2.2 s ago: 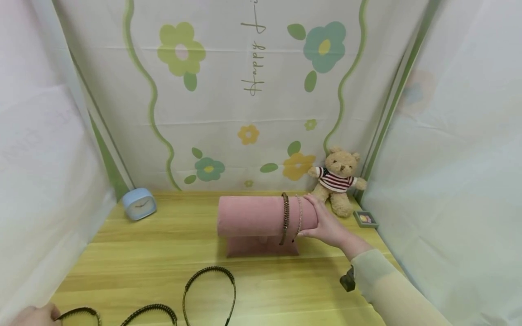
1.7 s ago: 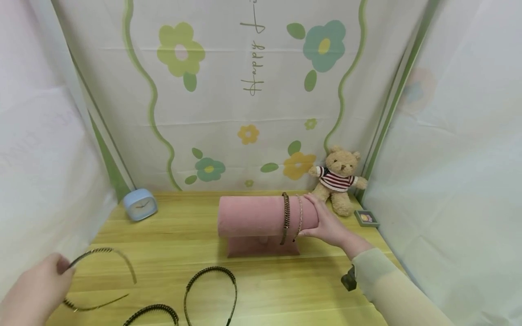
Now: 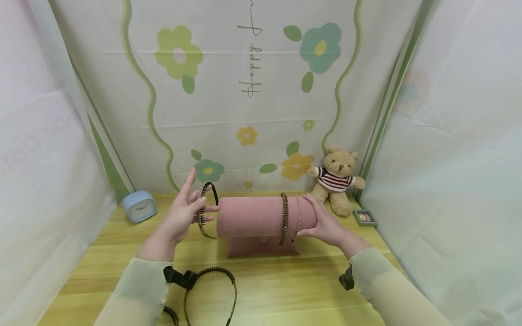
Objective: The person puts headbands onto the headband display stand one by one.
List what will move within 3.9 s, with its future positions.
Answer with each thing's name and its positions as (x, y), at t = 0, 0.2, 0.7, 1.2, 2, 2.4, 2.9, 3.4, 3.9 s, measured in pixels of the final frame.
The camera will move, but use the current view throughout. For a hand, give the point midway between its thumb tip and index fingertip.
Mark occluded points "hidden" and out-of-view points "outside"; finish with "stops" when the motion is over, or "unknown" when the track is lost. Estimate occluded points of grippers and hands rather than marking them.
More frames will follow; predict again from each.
silver rhinestone headband: (201, 206) (204, 207) (210, 206) (218, 207) (235, 212) (237, 212) (237, 213) (250, 213) (267, 214)
left hand: (198, 183) (200, 181) (207, 180) (216, 182) (231, 200) (235, 213) (236, 211) (249, 209) (267, 208)

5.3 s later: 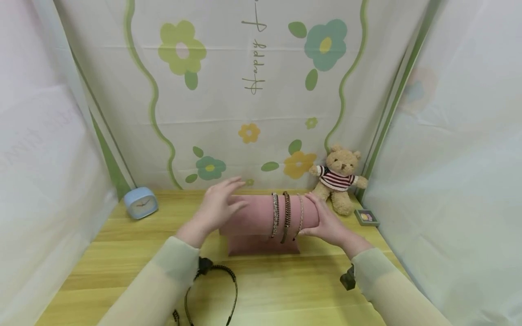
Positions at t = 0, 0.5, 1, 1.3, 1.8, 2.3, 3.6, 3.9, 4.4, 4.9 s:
bronze beaded toothed headband: (176, 316) (176, 316) (155, 304) (154, 298) (148, 266) (147, 223) (202, 217) (204, 208) (219, 207) (229, 211)
left hand: (245, 194) (168, 248) (146, 306) (141, 306) (137, 279) (148, 222) (205, 203) (203, 194) (218, 191) (227, 197)

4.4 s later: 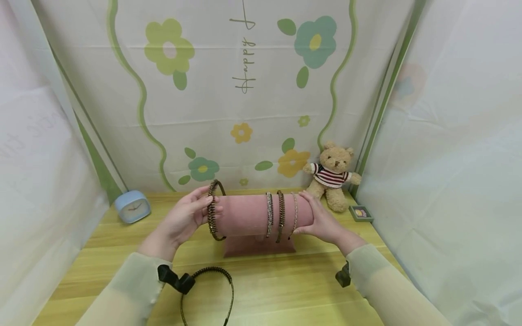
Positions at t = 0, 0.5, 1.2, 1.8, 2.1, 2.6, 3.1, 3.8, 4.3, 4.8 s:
bronze beaded toothed headband: (211, 209) (222, 213) (230, 214) (228, 213) (227, 213) (232, 213) (252, 213) (257, 213) stops
left hand: (210, 193) (220, 198) (224, 209) (226, 210) (229, 209) (235, 210) (254, 209) (254, 206) (181, 226) (194, 281)

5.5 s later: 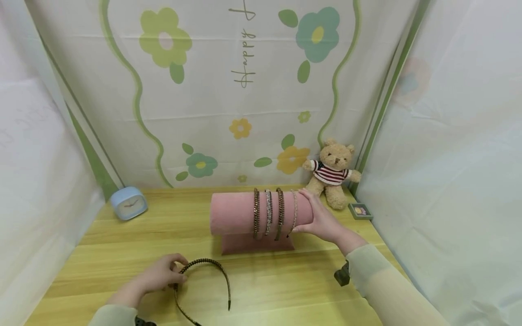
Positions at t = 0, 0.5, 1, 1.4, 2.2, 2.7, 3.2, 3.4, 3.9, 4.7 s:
dark brown beaded headband: (197, 262) (176, 272) (158, 257) (173, 234) (207, 212) (220, 212) (228, 214) (228, 214) (228, 214) (242, 213)
left hand: (185, 276) (171, 275) (172, 246) (174, 218) (204, 191) (224, 203) (225, 208) (225, 206) (227, 209) (240, 208)

